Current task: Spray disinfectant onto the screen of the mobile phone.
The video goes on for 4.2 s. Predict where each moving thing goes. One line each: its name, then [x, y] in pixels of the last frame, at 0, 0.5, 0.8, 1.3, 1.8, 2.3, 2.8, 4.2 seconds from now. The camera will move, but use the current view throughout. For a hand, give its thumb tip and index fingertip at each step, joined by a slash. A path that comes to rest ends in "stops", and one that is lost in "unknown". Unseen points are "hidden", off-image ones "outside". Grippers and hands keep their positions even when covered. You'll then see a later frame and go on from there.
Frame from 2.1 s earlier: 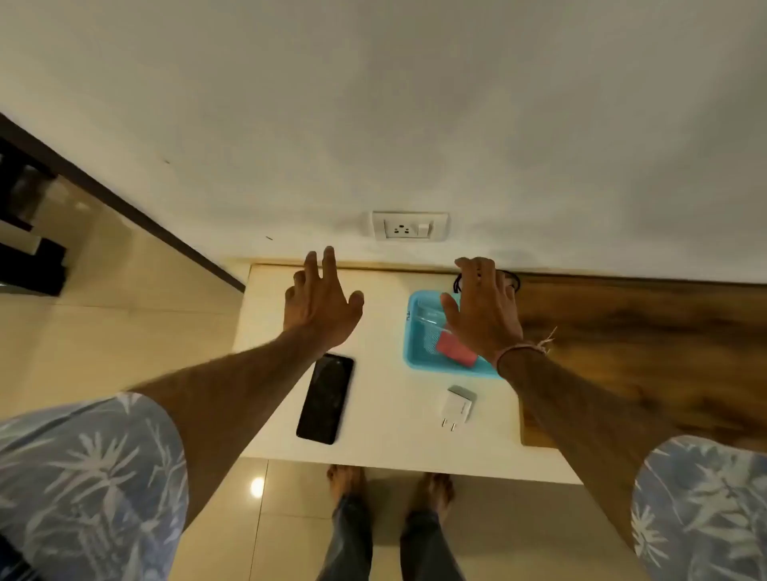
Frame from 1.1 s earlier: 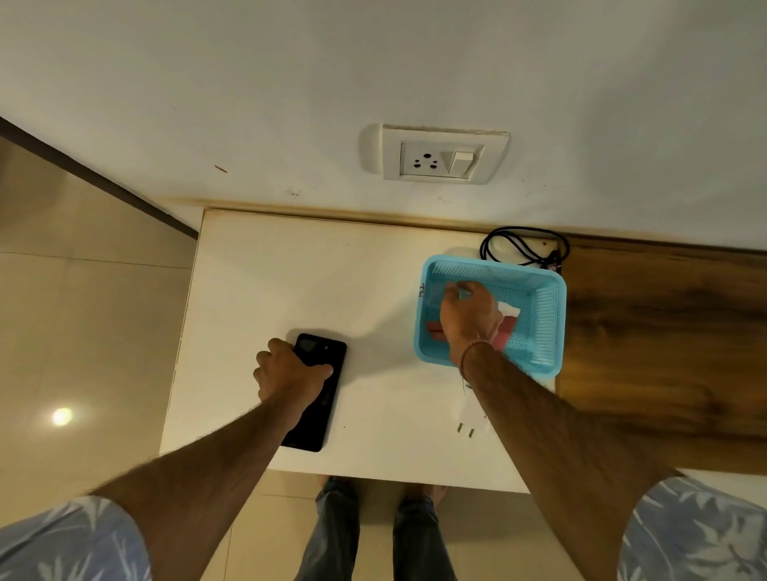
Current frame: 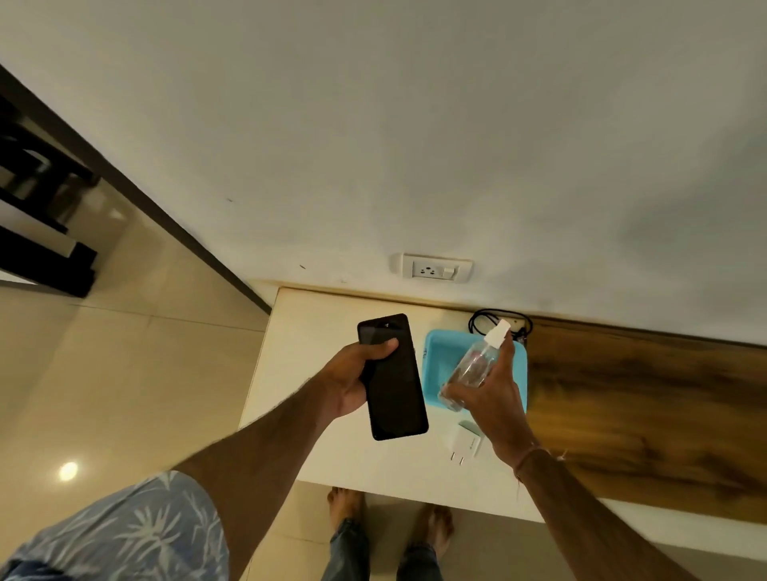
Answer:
black mobile phone: [393, 377] [428, 386] [448, 385] [449, 438] [429, 429] [419, 393] [427, 383] [398, 342]
clear spray bottle with white nozzle: [475, 365] [521, 365] [554, 397] [539, 401] [550, 403] [517, 360] [501, 326] [488, 312]
left hand: [400, 347]/[405, 346] [349, 265]/[441, 301] [359, 227]/[463, 275] [362, 188]/[490, 257] [354, 162]/[474, 237] [354, 148]/[468, 221] [356, 146]/[470, 221] [349, 132]/[457, 199]
right hand: [447, 384]/[487, 335] [484, 356]/[503, 324] [544, 332]/[504, 336] [507, 300]/[511, 218] [522, 275]/[483, 198] [441, 318]/[480, 194] [434, 315]/[492, 178] [446, 293]/[478, 187]

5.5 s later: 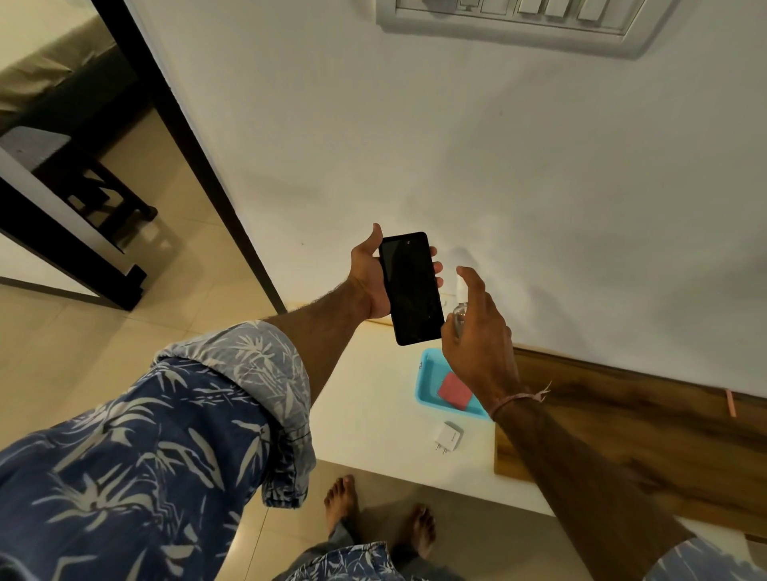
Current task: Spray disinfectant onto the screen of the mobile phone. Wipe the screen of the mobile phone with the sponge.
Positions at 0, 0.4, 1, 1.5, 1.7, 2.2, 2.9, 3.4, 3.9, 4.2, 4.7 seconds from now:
black mobile phone: [412, 289] [411, 288] [408, 288] [412, 290] [413, 293] [412, 300] [415, 302] [379, 319] [378, 336] [378, 342] [381, 350]
clear spray bottle with white nozzle: [460, 316] [449, 329] [442, 346] [457, 351] [451, 333] [434, 292] [452, 292] [428, 355] [435, 361] [441, 357] [434, 366]
left hand: [382, 226]/[435, 257] [380, 228]/[434, 253] [378, 226]/[434, 257] [378, 231]/[433, 259] [382, 232]/[435, 258] [388, 236]/[434, 267] [383, 242]/[430, 267] [358, 267]/[398, 292] [362, 291]/[395, 313] [363, 299]/[395, 320] [365, 309]/[395, 328]
right hand: [442, 315]/[460, 271] [433, 323]/[446, 284] [429, 344]/[438, 303] [445, 345]/[456, 308] [436, 326]/[450, 284] [425, 289]/[435, 247] [435, 294]/[456, 247] [409, 355]/[423, 346] [425, 366]/[435, 358] [429, 361]/[443, 351] [426, 373]/[437, 360]

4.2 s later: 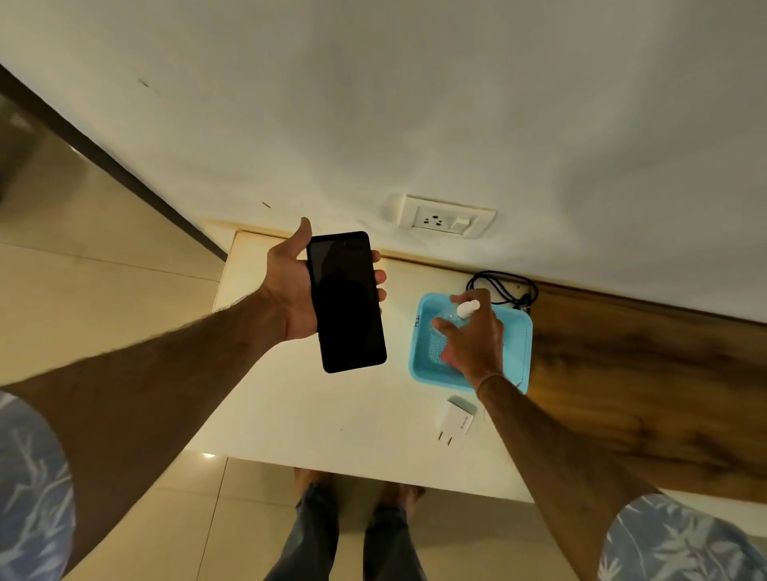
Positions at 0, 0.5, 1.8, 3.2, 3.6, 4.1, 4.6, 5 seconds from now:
black mobile phone: [346, 302] [352, 312] [416, 322] hidden hidden hidden hidden hidden
clear spray bottle with white nozzle: [457, 320] [441, 330] [446, 341] stops
pink square sponge: [448, 356] hidden [515, 297] hidden hidden hidden hidden hidden
left hand: [312, 220]/[377, 259] [318, 238]/[377, 270] [362, 211]/[446, 266] unknown
right hand: [434, 322]/[458, 305] [426, 336]/[445, 317] [526, 302]/[510, 289] unknown

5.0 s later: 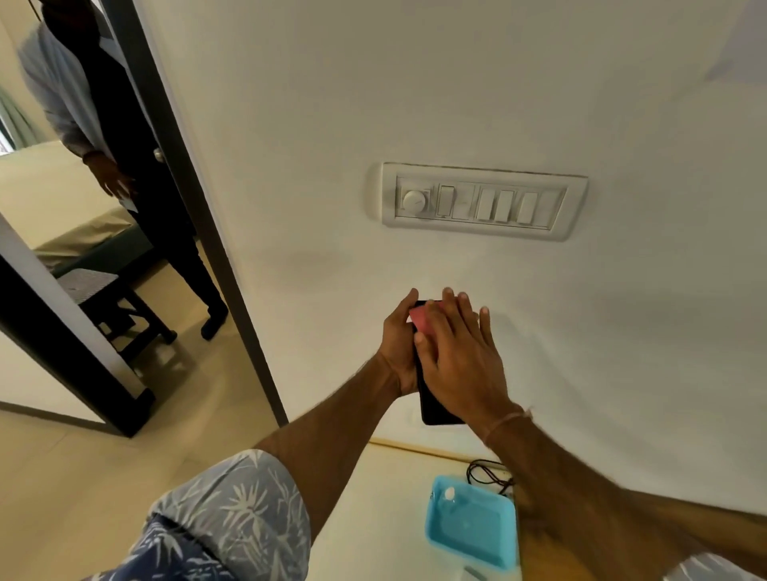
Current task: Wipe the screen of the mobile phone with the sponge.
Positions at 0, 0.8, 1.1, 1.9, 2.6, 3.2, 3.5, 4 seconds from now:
black mobile phone: [436, 363] [442, 370] [443, 374] [445, 375] [441, 377] [443, 374] [447, 372] [454, 370]
pink square sponge: [427, 320] [437, 389] [440, 394] [440, 395] [450, 430] [442, 419] [440, 418] [447, 381]
left hand: [426, 295]/[467, 317] [424, 300]/[478, 334] [428, 306]/[479, 339] [428, 312]/[479, 343] [419, 314]/[469, 342] [425, 312]/[474, 341] [432, 310]/[480, 340] [438, 306]/[488, 338]
right hand: [424, 332]/[431, 309] [433, 442]/[441, 362] [464, 426]/[448, 376] [465, 454]/[441, 394] [487, 503]/[457, 429] [474, 474]/[444, 416] [474, 445]/[441, 398] [467, 423]/[441, 377]

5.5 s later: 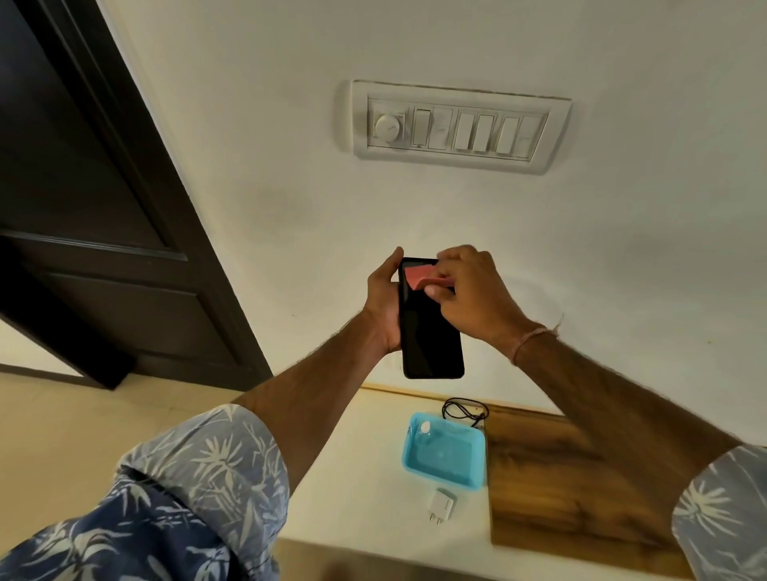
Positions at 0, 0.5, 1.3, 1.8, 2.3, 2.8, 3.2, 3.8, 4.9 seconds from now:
black mobile phone: [430, 319] [430, 314] [437, 317] [416, 308] [420, 311] [416, 320] [436, 325] [409, 301] [409, 324]
pink square sponge: [424, 277] [415, 273] [432, 270] [418, 315] [436, 287] [417, 291] [425, 275] [420, 326] [414, 303]
left hand: [408, 251]/[449, 277] [412, 248]/[462, 272] [409, 257]/[451, 258] [381, 252]/[440, 268] [395, 257]/[449, 271] [383, 261]/[440, 276] [406, 259]/[455, 277] [371, 256]/[432, 267] [379, 270]/[433, 281]
right hand: [427, 291]/[428, 275] [410, 292]/[413, 257] [411, 276]/[416, 242] [401, 332]/[402, 291] [429, 294]/[441, 260] [410, 334]/[402, 303] [422, 277]/[419, 263] [411, 345]/[408, 306] [410, 308]/[416, 278]

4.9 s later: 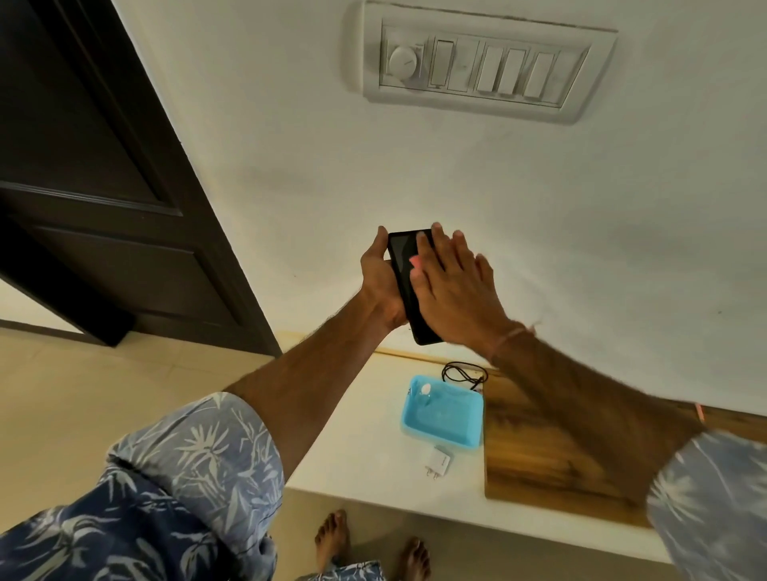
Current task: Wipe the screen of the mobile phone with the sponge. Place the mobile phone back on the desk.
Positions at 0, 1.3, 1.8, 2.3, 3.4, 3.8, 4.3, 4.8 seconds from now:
black mobile phone: [418, 286] [423, 284] [406, 281] [397, 308] [369, 391] [370, 408] [368, 416] [362, 420]
pink square sponge: [424, 264] [420, 233] [421, 325] [447, 326] [451, 411] stops
left hand: [388, 228]/[445, 241] [392, 230]/[435, 231] [369, 234]/[429, 247] [358, 262]/[409, 275] [343, 357]/[371, 363] [346, 379]/[365, 382] [356, 379]/[373, 395] [347, 419]/[351, 402]
right hand: [420, 269]/[427, 238] [396, 253]/[392, 225] [403, 351]/[404, 304] [445, 334]/[442, 315] [460, 406]/[459, 398] [452, 408]/[451, 404] [374, 417]/[378, 413] [367, 421]/[371, 421]

